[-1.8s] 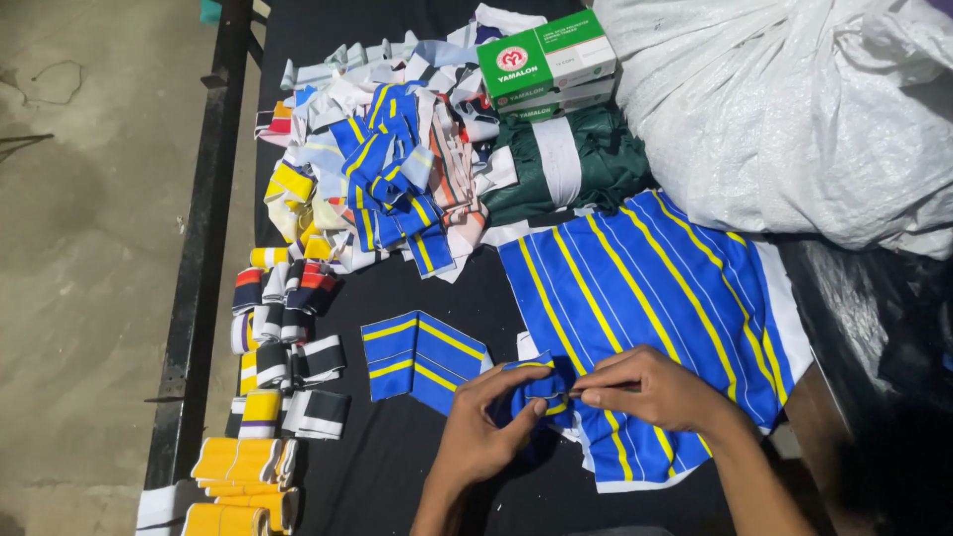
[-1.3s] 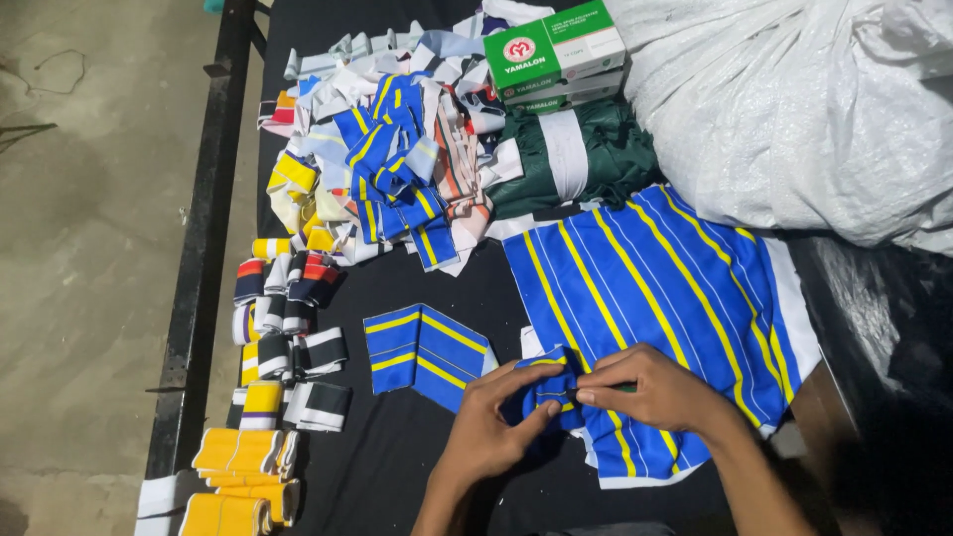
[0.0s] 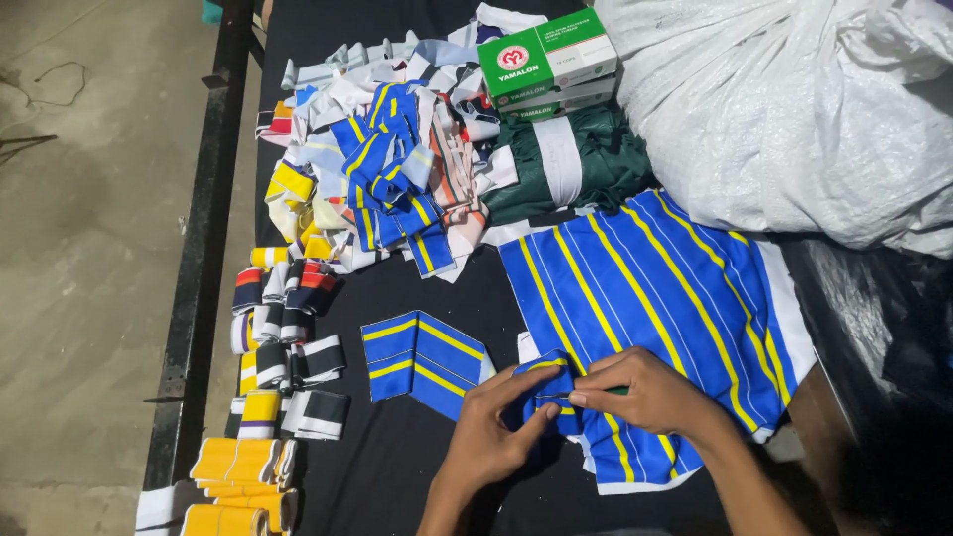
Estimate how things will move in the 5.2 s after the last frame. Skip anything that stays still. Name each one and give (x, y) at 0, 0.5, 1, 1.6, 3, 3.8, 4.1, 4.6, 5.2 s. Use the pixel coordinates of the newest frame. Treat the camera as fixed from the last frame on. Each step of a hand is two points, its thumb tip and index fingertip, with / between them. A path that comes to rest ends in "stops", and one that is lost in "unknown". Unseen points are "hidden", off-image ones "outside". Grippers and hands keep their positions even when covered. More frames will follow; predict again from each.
blue fabric strip with yellow stripes: (539, 393) (540, 400) (536, 397) (547, 403) (539, 383) (534, 374) (508, 387) stops
small red and green thread snips: (599, 392) (597, 394) (596, 392) (608, 373) (630, 347) (622, 350) (622, 357) (593, 388) (587, 389)
left hand: (559, 407)/(559, 367) (563, 409)/(564, 370) (559, 407)/(557, 366) (560, 415)/(574, 419) (522, 397)/(547, 410) (539, 406)/(553, 400) (535, 395)/(535, 381) (538, 394)/(534, 375) (536, 387)/(539, 371)
right hand: (571, 399)/(578, 411) (570, 402)/(574, 416) (573, 399)/(570, 407) (575, 401)/(557, 365) (600, 360)/(587, 348) (589, 353)/(578, 345) (587, 366)/(573, 346) (573, 397)/(554, 386) (571, 398)/(553, 384)

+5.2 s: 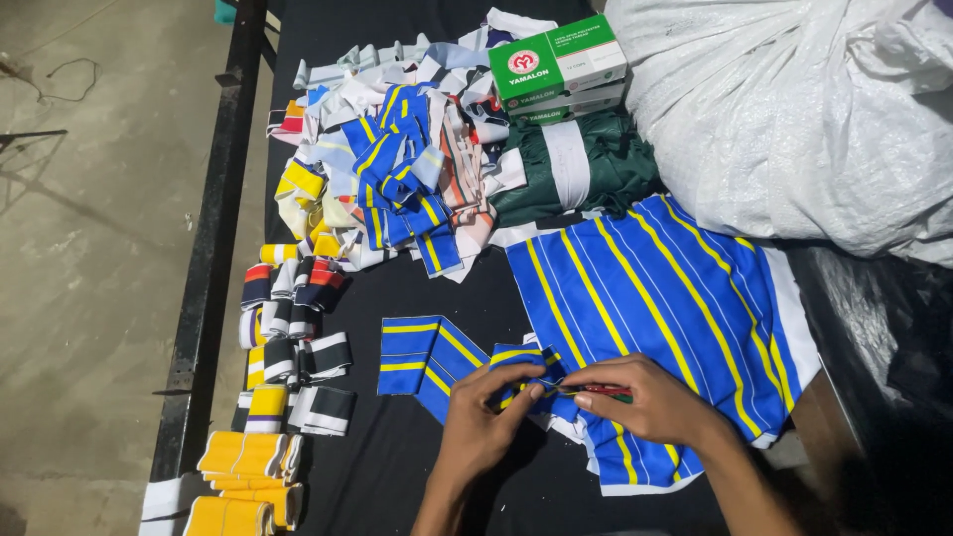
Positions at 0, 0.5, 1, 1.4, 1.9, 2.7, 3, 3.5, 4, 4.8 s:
left hand: (543, 387)/(545, 371) (547, 388)/(545, 364) (553, 392)/(551, 367) (552, 390)/(548, 363) (557, 392)/(552, 364) (559, 391)/(554, 365) (561, 393)/(555, 364) (563, 394)/(558, 365) (562, 393)/(557, 364) (547, 388)/(549, 381)

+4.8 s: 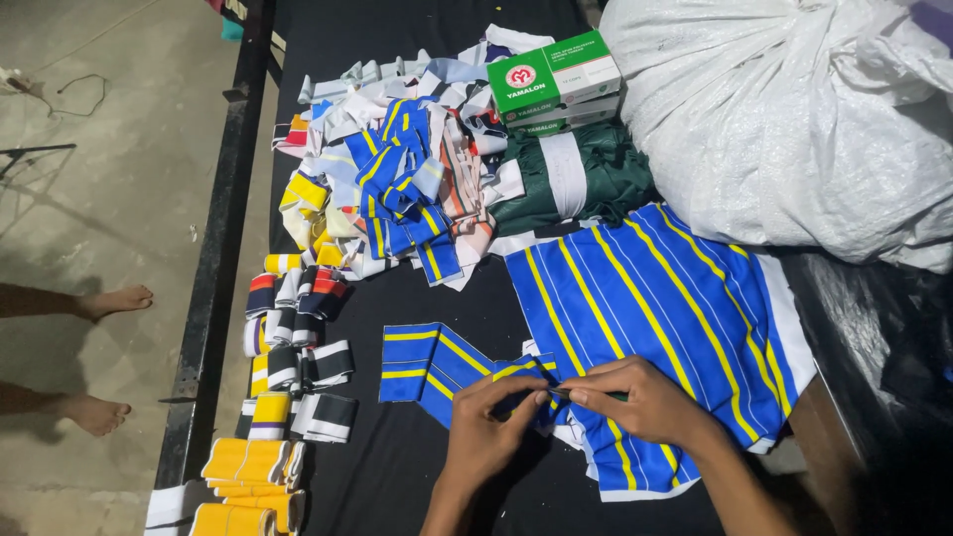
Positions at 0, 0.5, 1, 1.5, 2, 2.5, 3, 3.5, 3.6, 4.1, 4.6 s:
blue fabric strip with yellow stripes: (521, 393) (519, 376) (520, 389) (529, 400) (532, 411) (526, 401) (535, 407) (529, 414) (527, 408) (541, 403) (533, 396)
small red and green thread snips: (590, 392) (591, 390) (593, 390) (594, 394) (591, 405) (595, 401) (593, 385) (602, 398) (599, 400) (610, 378) (606, 403)
left hand: (545, 393)/(547, 387) (539, 392)/(546, 383) (544, 393)/(543, 376) (556, 405)/(557, 383) (562, 420)/(565, 399) (549, 407)/(555, 392) (568, 416)/(555, 352) (540, 417)/(520, 412) (539, 408)/(522, 414) (534, 395)/(504, 409) (508, 375)/(517, 346)
right hand: (574, 397)/(557, 390) (575, 395)/(558, 386) (576, 394)/(559, 386) (575, 399)/(559, 389) (572, 412)/(557, 406) (580, 411)/(563, 397) (566, 405)/(547, 370) (574, 418)/(568, 415) (568, 420)/(570, 418) (581, 395)/(571, 380) (579, 427)/(577, 417)

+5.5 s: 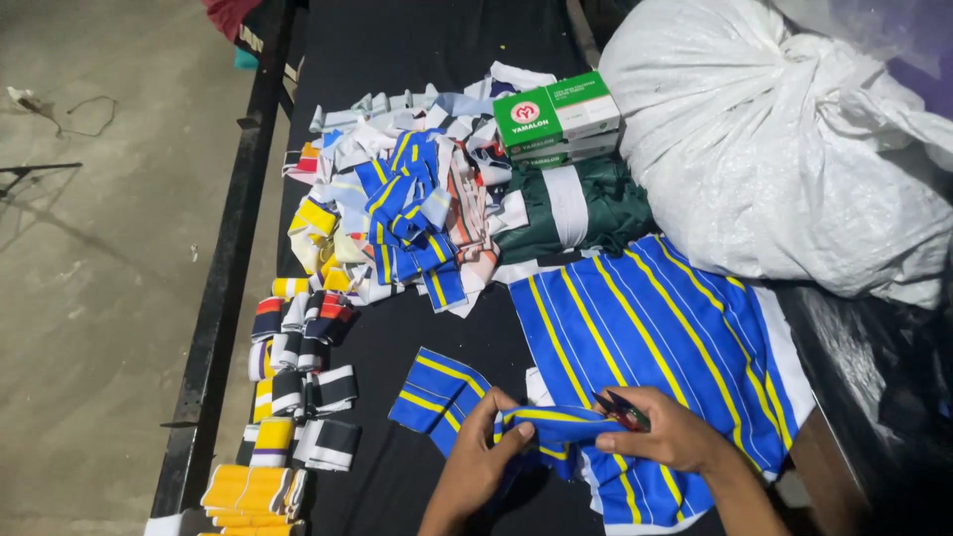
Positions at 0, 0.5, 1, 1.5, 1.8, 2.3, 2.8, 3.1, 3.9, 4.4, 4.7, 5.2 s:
blue fabric strip with yellow stripes: (545, 426) (552, 424) (557, 420) (557, 412) (552, 407) (545, 396) (524, 415) (524, 419) (531, 426) (528, 424) (537, 428) (536, 425)
small red and green thread snips: (622, 411) (637, 390) (638, 389) (639, 386) (639, 383) (645, 375) (638, 387) (601, 420) (597, 432) stops
left hand: (532, 422)/(520, 425) (528, 425)/(556, 435) (520, 428)/(546, 453) (539, 428)/(557, 448) (543, 424)/(558, 423) (527, 412)/(540, 417) (546, 422)/(546, 405) (549, 427)/(548, 418) (553, 436)/(555, 420) (549, 437)/(552, 413) (561, 442)/(561, 411) (561, 440)/(561, 409)
right hand: (596, 437)/(593, 425) (612, 420)/(619, 411) (618, 414)/(623, 410) (620, 413)/(621, 404) (622, 409)/(618, 398) (622, 399)/(628, 400) (621, 396)/(607, 401) (588, 432)/(561, 422) (576, 444)/(563, 431) (577, 443)/(559, 426) (578, 435)/(562, 432) (577, 434)/(562, 434)

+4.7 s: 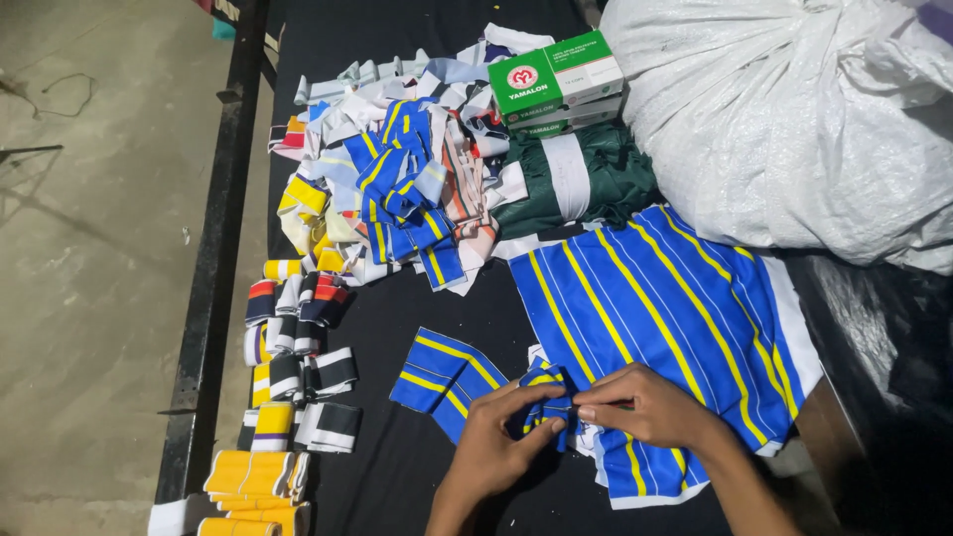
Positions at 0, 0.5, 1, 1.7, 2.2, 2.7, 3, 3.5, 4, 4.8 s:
blue fabric strip with yellow stripes: (539, 408) (538, 405) (532, 403) (535, 391) (535, 389) (533, 398) (534, 399) (537, 403) (540, 408) (543, 412)
left hand: (564, 421)/(564, 390) (564, 419)/(564, 388) (558, 413)/(559, 388) (545, 405)/(546, 401) (537, 405)/(552, 403) (549, 410)/(550, 399) (551, 412)/(551, 395) (557, 415)/(557, 396) (562, 420)/(563, 398) (574, 426)/(575, 403)

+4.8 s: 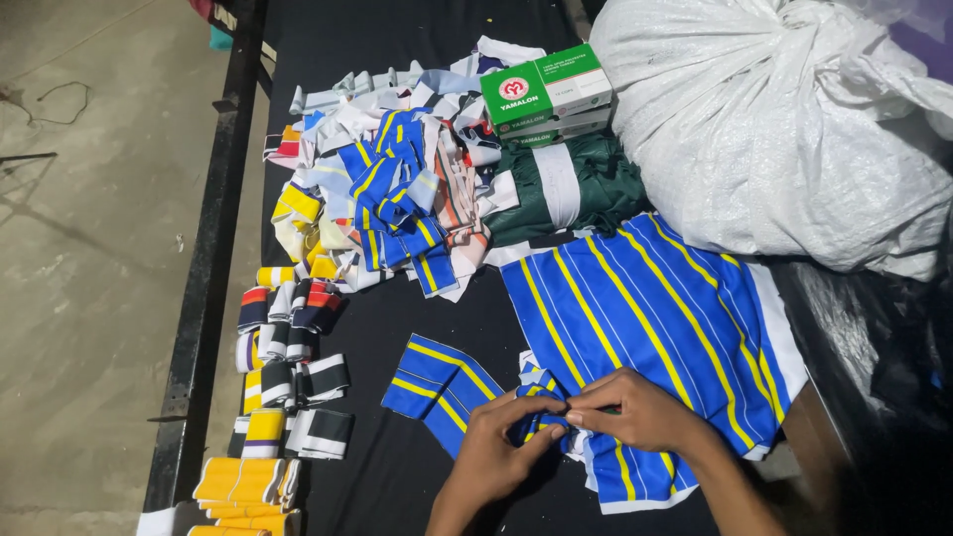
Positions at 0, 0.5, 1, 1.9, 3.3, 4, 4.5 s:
blue fabric strip with yellow stripes: (533, 417) (533, 414) (537, 417) (527, 408) (542, 405) (535, 403) (525, 394)
small red and green thread snips: (594, 409) (594, 409) (594, 411) (596, 408) (611, 377) (611, 381) (661, 342)
left hand: (563, 431)/(564, 408) (563, 430)/(563, 401) (568, 432)/(570, 399) (543, 415)/(555, 395) (517, 414)/(549, 416) (533, 421)/(549, 419) (533, 427)/(527, 415)
right hand: (568, 417)/(561, 427) (570, 417)/(563, 428) (568, 420)/(581, 438) (581, 421)/(561, 409) (585, 391)/(581, 386) (588, 402)/(587, 397) (636, 353)/(623, 350)

